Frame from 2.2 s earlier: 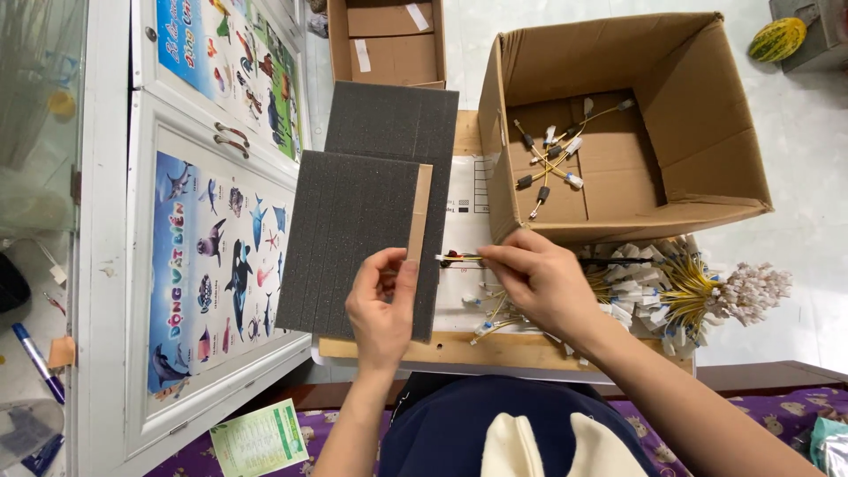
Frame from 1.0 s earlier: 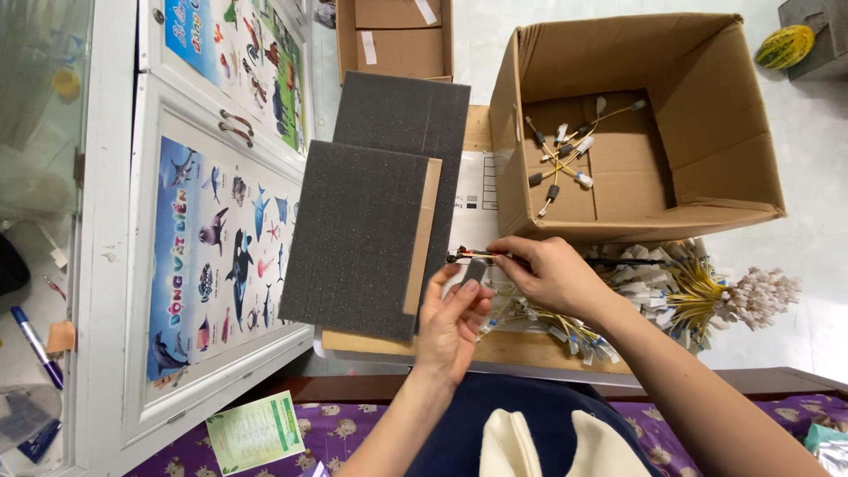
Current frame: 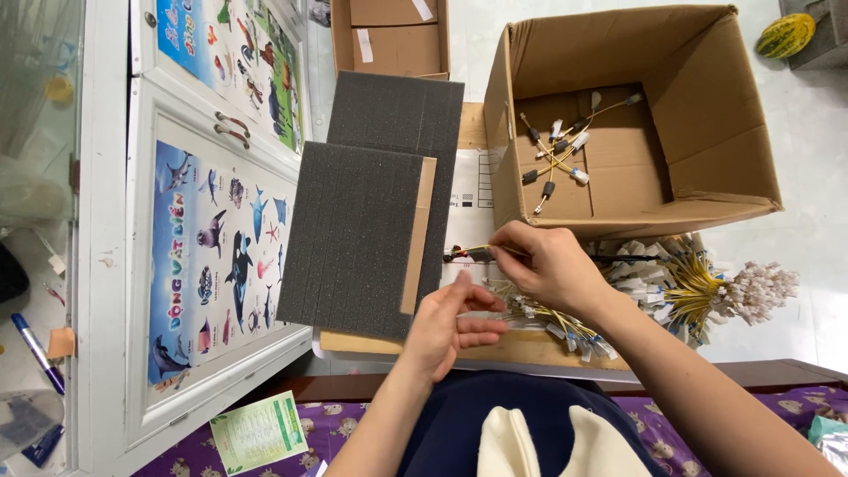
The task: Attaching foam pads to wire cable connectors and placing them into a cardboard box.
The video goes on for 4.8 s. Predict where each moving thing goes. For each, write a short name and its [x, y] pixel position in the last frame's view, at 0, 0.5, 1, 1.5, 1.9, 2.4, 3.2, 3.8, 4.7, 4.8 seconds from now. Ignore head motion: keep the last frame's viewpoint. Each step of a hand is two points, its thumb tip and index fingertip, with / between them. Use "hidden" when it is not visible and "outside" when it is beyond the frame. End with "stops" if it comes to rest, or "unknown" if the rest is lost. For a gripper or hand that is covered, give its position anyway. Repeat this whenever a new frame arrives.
yellow wire cable with white connectors: [484, 250] [491, 274] [486, 289] [495, 286] [536, 226] [591, 137] stops
yellow wire cable with white connectors: hidden hidden hidden hidden hidden hidden [466, 251] [476, 251] [483, 248] [484, 248]
small grey foam pad: [478, 254] [483, 277] [474, 281] [483, 289] [523, 229] hidden hidden hidden hidden hidden
small grey foam pad: hidden hidden hidden hidden hidden hidden [406, 303] [412, 298] [472, 263] [472, 261]
left hand: [460, 273]/[481, 293] [490, 291]/[482, 245] [451, 269]/[448, 225] [477, 303]/[451, 223] [446, 286]/[410, 228] [409, 333]/[411, 317] [391, 292]/[400, 295] [394, 295]/[402, 291] [461, 276]/[458, 275] [464, 274]/[459, 273]
right hand: [496, 253]/[496, 244] [507, 272]/[512, 273] [503, 298]/[496, 288] [504, 285]/[504, 286] [552, 225]/[547, 227] [514, 292]/[500, 279] [491, 265]/[477, 237] [496, 261]/[485, 248] [491, 257]/[486, 236] [491, 257]/[486, 236]

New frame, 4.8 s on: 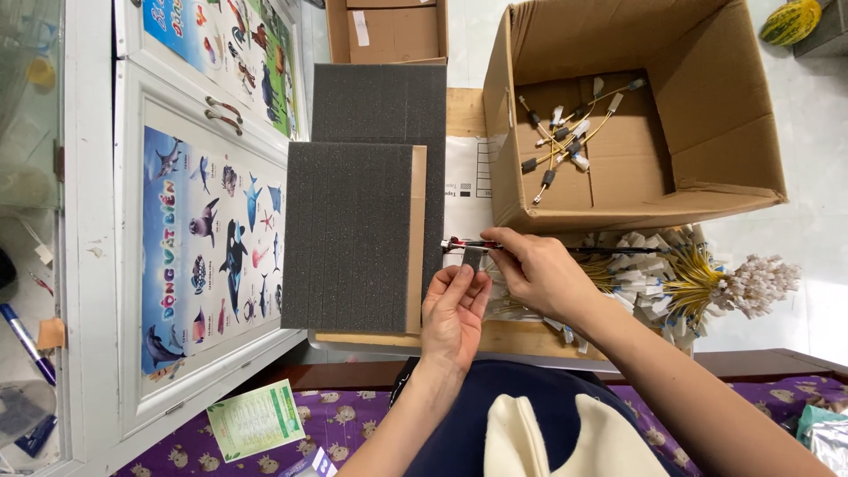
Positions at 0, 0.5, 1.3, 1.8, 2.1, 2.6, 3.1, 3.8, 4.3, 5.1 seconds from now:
yellow wire cable with white connectors: [484, 245] [483, 245] [491, 268] [500, 271] [500, 262] [593, 128] stops
yellow wire cable with white connectors: hidden hidden hidden hidden hidden [490, 291] [486, 260] [475, 245] stops
small grey foam pad: [472, 258] [475, 247] [480, 262] [489, 272] [493, 266] hidden hidden hidden hidden hidden
left hand: [463, 271]/[458, 270] [471, 258]/[461, 263] [471, 269]/[463, 230] [483, 296]/[473, 236] [490, 286]/[477, 246] [484, 306]/[476, 304] [505, 313]/[503, 313] [398, 166]/[410, 136] [403, 171]/[411, 151] [406, 178]/[387, 155]
right hand: [492, 255]/[486, 234] [494, 259]/[492, 244] [510, 276]/[505, 266] [510, 274]/[513, 271] [521, 259]/[518, 264] [506, 292]/[503, 281] [498, 269]/[486, 260] [487, 254]/[478, 240] [489, 251]/[477, 236] [489, 248]/[488, 236]

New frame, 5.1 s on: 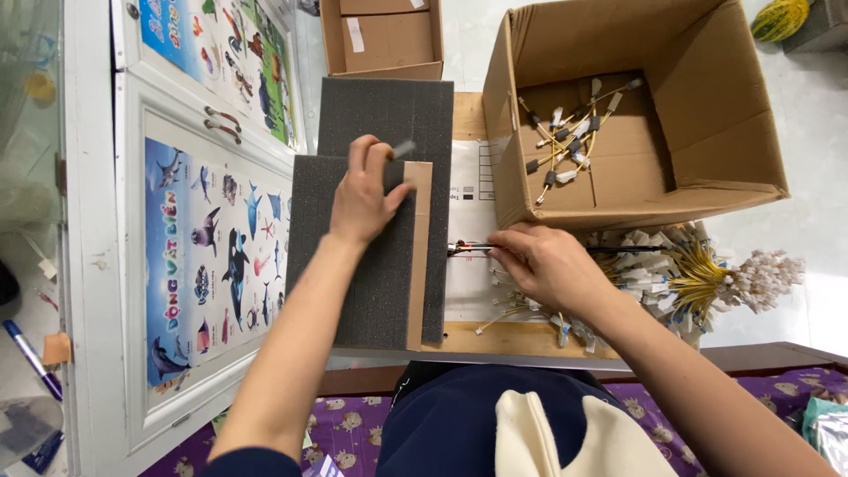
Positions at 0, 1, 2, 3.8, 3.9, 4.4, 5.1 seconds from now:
yellow wire cable with white connectors: [482, 248] [486, 250] [490, 251] [549, 211] [571, 140] hidden hidden
small grey foam pad: [403, 148] [480, 264] [484, 257] [530, 214] [554, 137] hidden hidden
left hand: [409, 186]/[389, 163] [475, 280]/[471, 279] [471, 259]/[480, 277] [522, 372]/[497, 344] outside unknown
right hand: [494, 255]/[493, 243] [496, 257]/[492, 245] [499, 257]/[500, 248] [552, 222]/[547, 230] [595, 158]/[595, 145] [563, 290]/[562, 278] [591, 275]/[584, 263]

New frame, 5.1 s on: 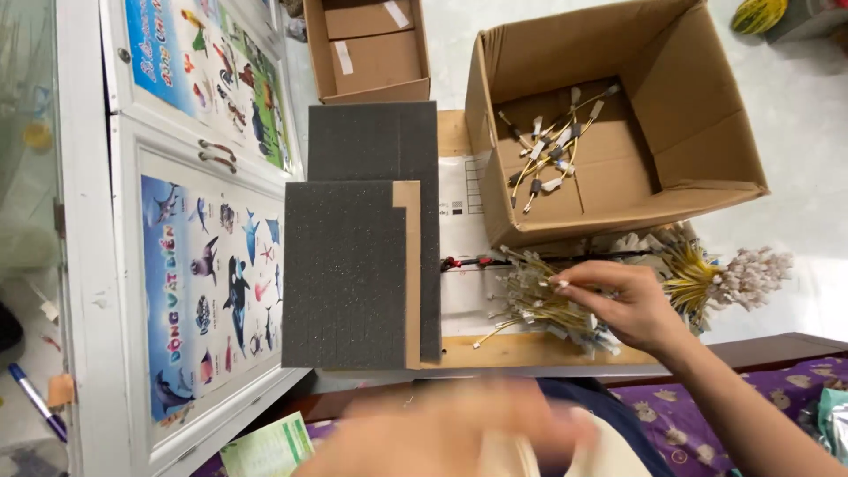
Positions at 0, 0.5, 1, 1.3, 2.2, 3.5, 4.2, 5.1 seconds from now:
grey foam pad sheet with exposed brown backing: [351, 274] [351, 274] [351, 274] [351, 274] [338, 283] stops
yellow wire cable with white connectors: [563, 285] [532, 288] [450, 279] [450, 270] [454, 273] [461, 272] [463, 273] [468, 299]
small grey foam pad: hidden hidden hidden hidden hidden [458, 283] [458, 279] [456, 301]
left hand: [501, 411]/[491, 394] [502, 305]/[498, 303] [434, 277]/[434, 285] [420, 261]/[421, 274] [384, 245]/[384, 217] [452, 296]/[452, 290] [453, 286]/[453, 283] [463, 313]/[449, 259]
right hand: [566, 292]/[559, 280] [549, 300]/[536, 291] [474, 297]/[464, 281] [467, 278]/[463, 266] [469, 283]/[460, 262] [473, 278]/[467, 264] [474, 280]/[468, 265] [479, 304]/[479, 298]

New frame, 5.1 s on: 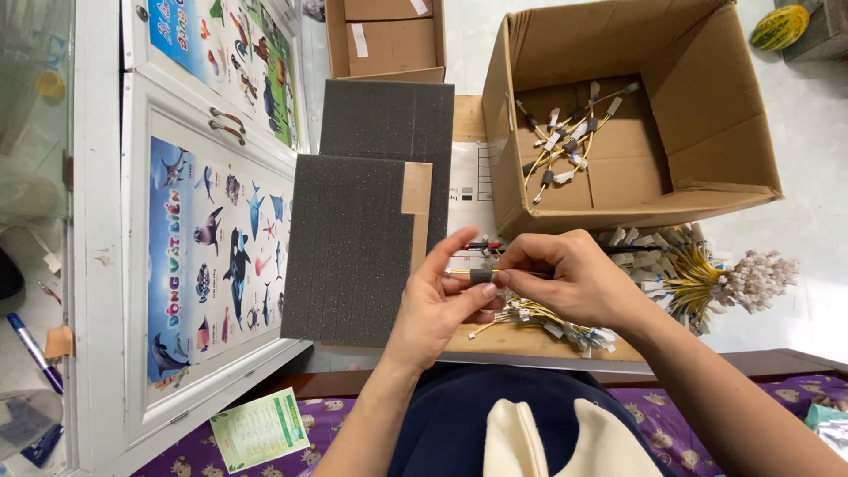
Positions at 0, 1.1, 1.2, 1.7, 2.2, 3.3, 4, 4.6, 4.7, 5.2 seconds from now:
yellow wire cable with white connectors: [493, 274] [493, 287] [513, 262] hidden hidden hidden hidden hidden hidden hidden
yellow wire cable with white connectors: hidden hidden hidden [524, 274] [480, 249] [484, 246] [484, 246] [491, 251] [496, 252] [497, 268]
small grey foam pad: [481, 276] [491, 290] hidden hidden hidden hidden hidden hidden hidden hidden
small grey foam pad: hidden hidden hidden hidden hidden [406, 235] [478, 258] [483, 254] [485, 253] [482, 268]
left hand: [487, 288]/[476, 235] [489, 301]/[469, 237] [484, 293]/[466, 244] [510, 285]/[507, 283] [426, 238]/[430, 236] [410, 249]/[395, 237] [472, 268]/[471, 264] [480, 251]/[474, 258] [479, 252]/[475, 264] [417, 245]/[486, 261]
right hand: [505, 279]/[505, 274] [510, 283]/[512, 291] [532, 257]/[534, 261] [544, 295]/[538, 279] [500, 258]/[501, 251] [495, 254]/[490, 241] [496, 255]/[490, 240] [501, 261]/[492, 243] [504, 262]/[495, 243] [511, 281]/[506, 267]

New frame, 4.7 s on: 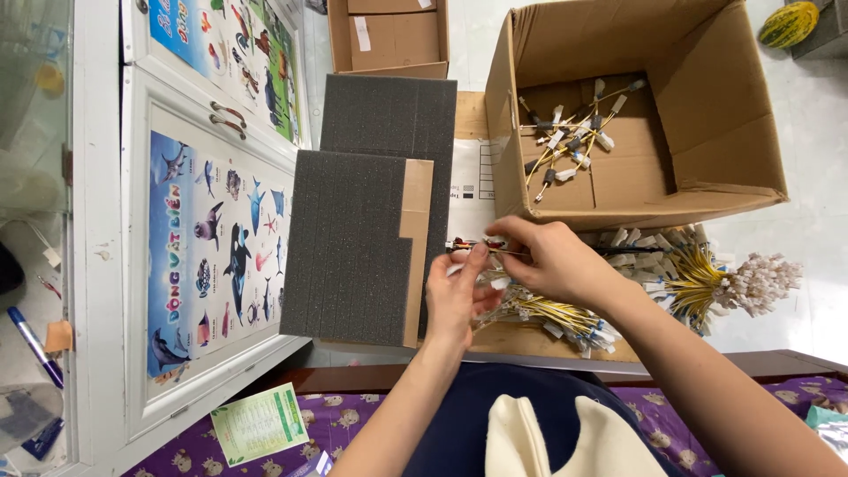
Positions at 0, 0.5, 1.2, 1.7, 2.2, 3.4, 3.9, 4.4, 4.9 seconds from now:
yellow wire cable with white connectors: [494, 249] [495, 266] [492, 286] [503, 254] [603, 132] [589, 134] stops
yellow wire cable with white connectors: hidden hidden hidden hidden [491, 256] [481, 243] stops
small grey foam pad: [482, 250] [479, 266] [478, 288] [488, 251] [604, 104] hidden hidden hidden hidden
small grey foam pad: hidden hidden hidden hidden hidden hidden [434, 263] [476, 256] [474, 254]
left hand: [476, 250]/[473, 262] [414, 242]/[484, 259] [453, 266]/[466, 234] [497, 303]/[467, 250] [481, 286]/[478, 271] [403, 263]/[407, 236] [424, 266]/[413, 258] [469, 267]/[465, 264] [465, 262]/[463, 259]
right hand: [502, 260]/[493, 240] [509, 279]/[504, 265] [508, 301]/[498, 284] [506, 262]/[506, 264] [635, 148]/[646, 116] [493, 251]/[493, 237] stops

